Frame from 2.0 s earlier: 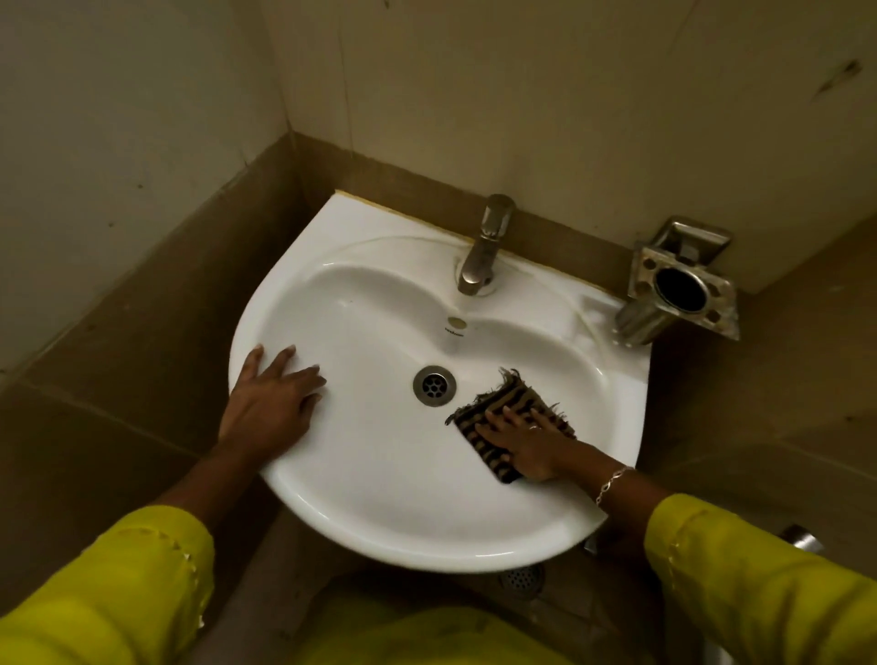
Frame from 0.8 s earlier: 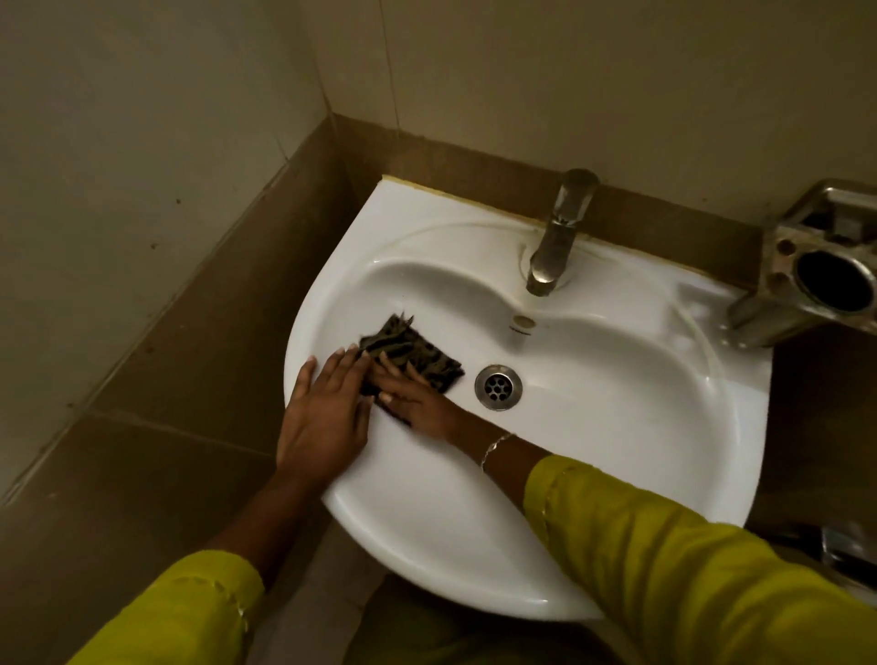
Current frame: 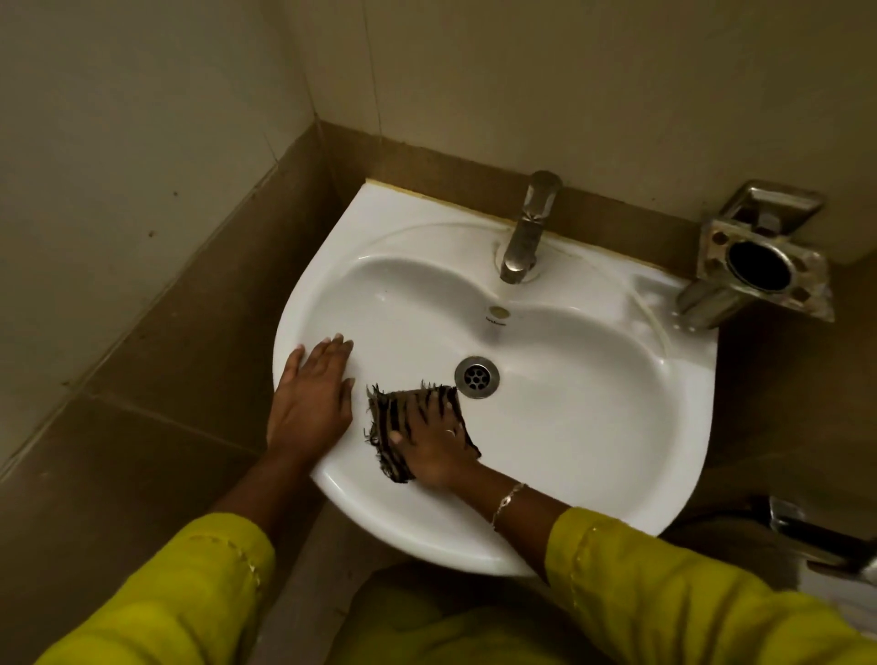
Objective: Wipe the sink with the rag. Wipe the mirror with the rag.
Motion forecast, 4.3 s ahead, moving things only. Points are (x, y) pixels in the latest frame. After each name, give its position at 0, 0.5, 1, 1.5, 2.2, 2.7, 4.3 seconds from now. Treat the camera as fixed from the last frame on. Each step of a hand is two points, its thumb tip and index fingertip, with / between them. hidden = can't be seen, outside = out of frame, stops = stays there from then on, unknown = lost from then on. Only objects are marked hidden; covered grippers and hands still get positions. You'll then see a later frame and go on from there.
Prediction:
brown and black striped rag: (418, 431) (458, 458) (550, 391) (445, 353) (458, 435) (481, 486) hidden
right hand: (394, 433)/(408, 395) (436, 480)/(421, 440) (545, 410)/(514, 375) (436, 372)/(425, 332) (446, 461)/(428, 423) (482, 480)/(452, 473) unknown

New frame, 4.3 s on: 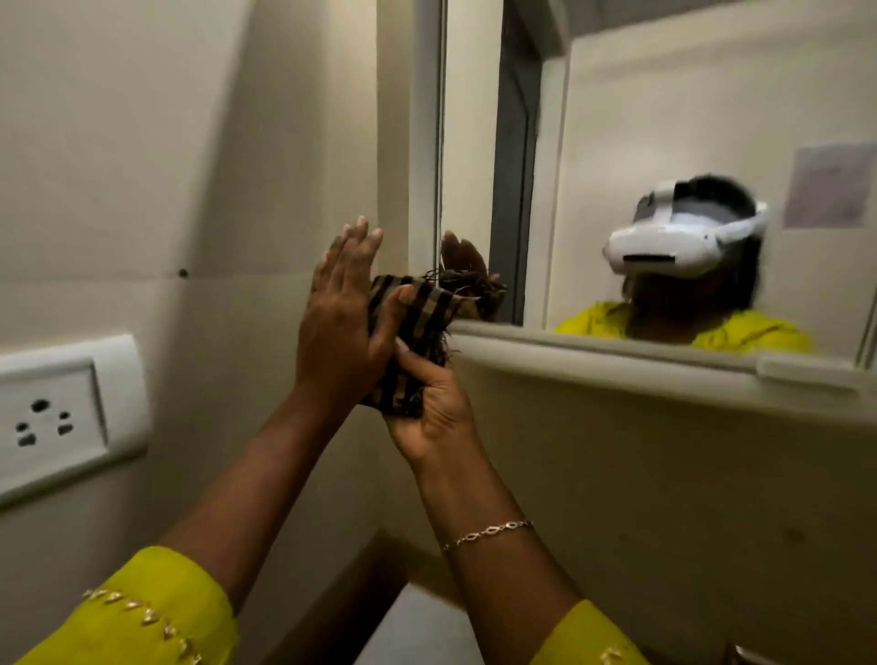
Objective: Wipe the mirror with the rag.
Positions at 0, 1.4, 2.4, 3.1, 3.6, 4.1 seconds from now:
brown and black striped rag: (408, 340) outside outside outside outside outside
left hand: (401, 286)/(376, 236) (476, 49)/(446, 4) (462, 57)/outside (453, 72)/(428, 9) (451, 74)/(419, 7) (438, 74)/(409, 35)
right hand: (383, 341)/(385, 307) outside outside outside outside outside

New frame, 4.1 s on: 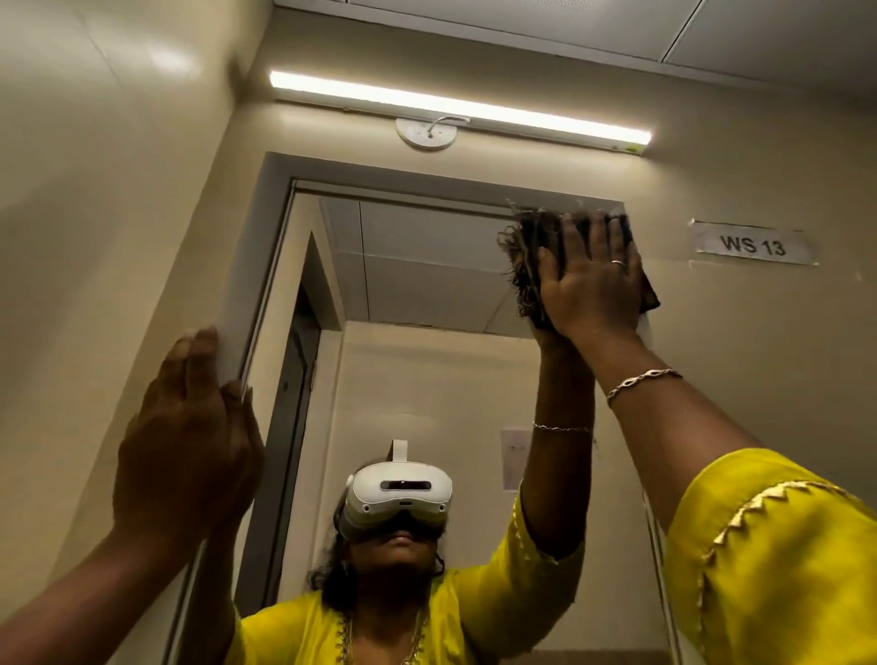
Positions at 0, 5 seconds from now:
brown and black striped rag: (580, 269) (552, 354)
left hand: (234, 382)/(205, 336) (291, 407)/(241, 335)
right hand: (546, 247)/(568, 210) (508, 330)/(547, 285)

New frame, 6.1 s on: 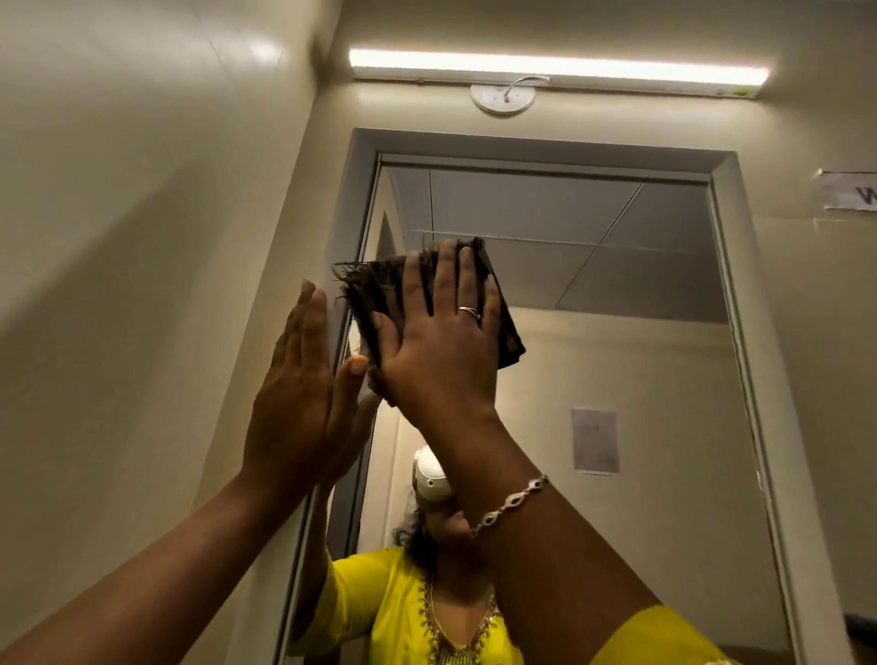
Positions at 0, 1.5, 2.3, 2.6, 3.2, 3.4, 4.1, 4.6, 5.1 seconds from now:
brown and black striped rag: (430, 313) (492, 361) (470, 363) (580, 378) (709, 404) (647, 410) (388, 408) (505, 433) (710, 479)
left hand: (376, 358)/(317, 285) (388, 384)/(330, 317) (383, 403)/(333, 323) (384, 418)/(331, 342) (367, 447)/(307, 369) (366, 447)/(304, 370) (307, 428)/(291, 371) (330, 431)/(291, 373) (316, 425)/(289, 376)
right hand: (380, 307)/(413, 244) (439, 338)/(496, 287) (423, 353)/(459, 290) (534, 366)/(563, 306) (660, 377)/(709, 327) (602, 380)/(655, 334) (337, 405)/(384, 345) (457, 433)/(495, 367) (657, 458)/(695, 394)

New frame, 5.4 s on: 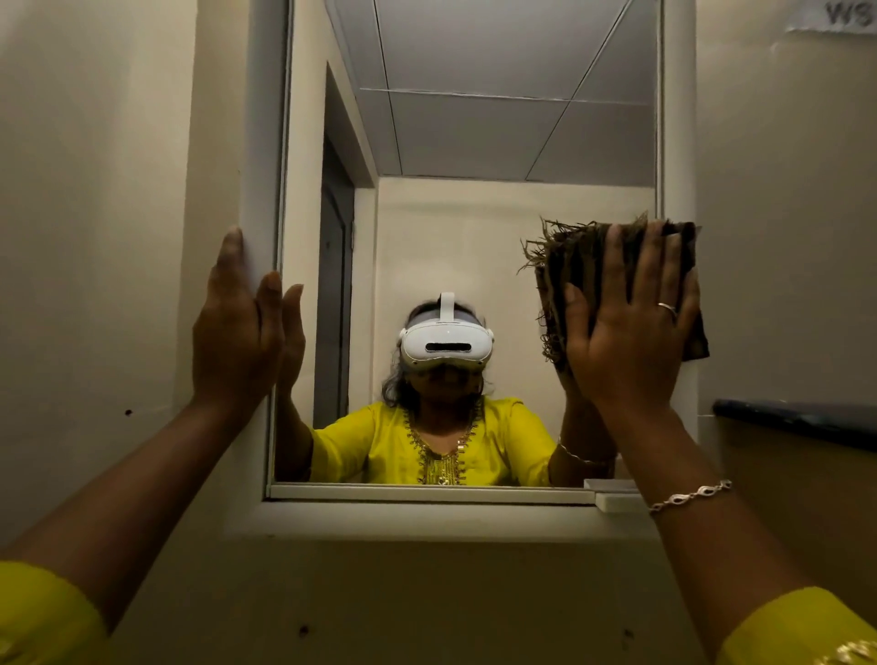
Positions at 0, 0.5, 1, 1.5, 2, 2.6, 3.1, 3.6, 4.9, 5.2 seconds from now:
brown and black striped rag: (619, 295) (471, 328) (345, 325) (434, 340) (590, 364) (523, 374) (330, 387) (385, 395) (444, 404) (343, 394)
left hand: (271, 272)/(233, 229) (257, 278)/(233, 242) (241, 288)/(242, 256) (255, 297)/(245, 280) (253, 357)/(249, 360) (238, 402)/(253, 456) (228, 401)/(264, 431) (261, 421)/(207, 372) (334, 501)/(242, 421) (334, 507)/(228, 426)
right hand: (578, 280)/(625, 225) (420, 316)/(469, 262) (287, 324)/(328, 263) (391, 345)/(420, 282) (548, 356)/(578, 293) (461, 364)/(510, 308) (275, 394)/(310, 329) (337, 409)/(355, 342) (386, 455)/(385, 375) (291, 458)/(271, 376)

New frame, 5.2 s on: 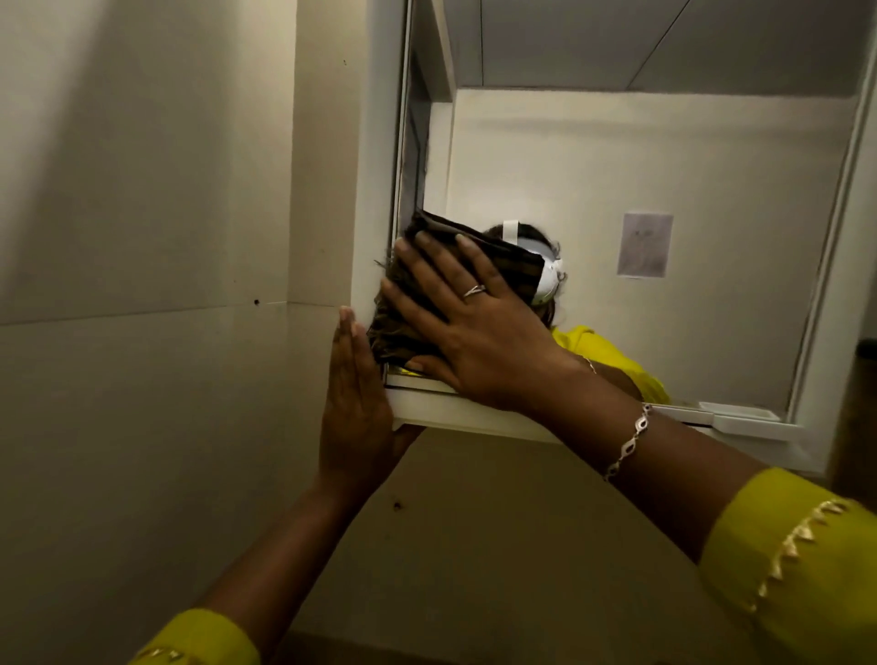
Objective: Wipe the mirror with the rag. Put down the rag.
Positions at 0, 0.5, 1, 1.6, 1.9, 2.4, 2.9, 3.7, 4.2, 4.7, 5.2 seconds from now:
brown and black striped rag: (455, 295) (457, 343) (571, 361) (696, 354) (749, 360) (861, 387) outside (834, 577) outside outside outside
left hand: (442, 399)/(353, 314) (438, 402)/(369, 324) (492, 421)/(454, 340) (524, 436)/(506, 365) (523, 434)/(507, 366) (524, 432)/(513, 366) (534, 449)/(515, 369) (749, 542)/(734, 530) outside outside outside
right hand: (406, 351)/(389, 272) (433, 393)/(392, 342) (560, 410)/(508, 364) (703, 397)/(638, 389) (750, 401)/(687, 390) (834, 430)/(790, 418) (847, 454)/(822, 441) outside/(814, 500) outside outside outside

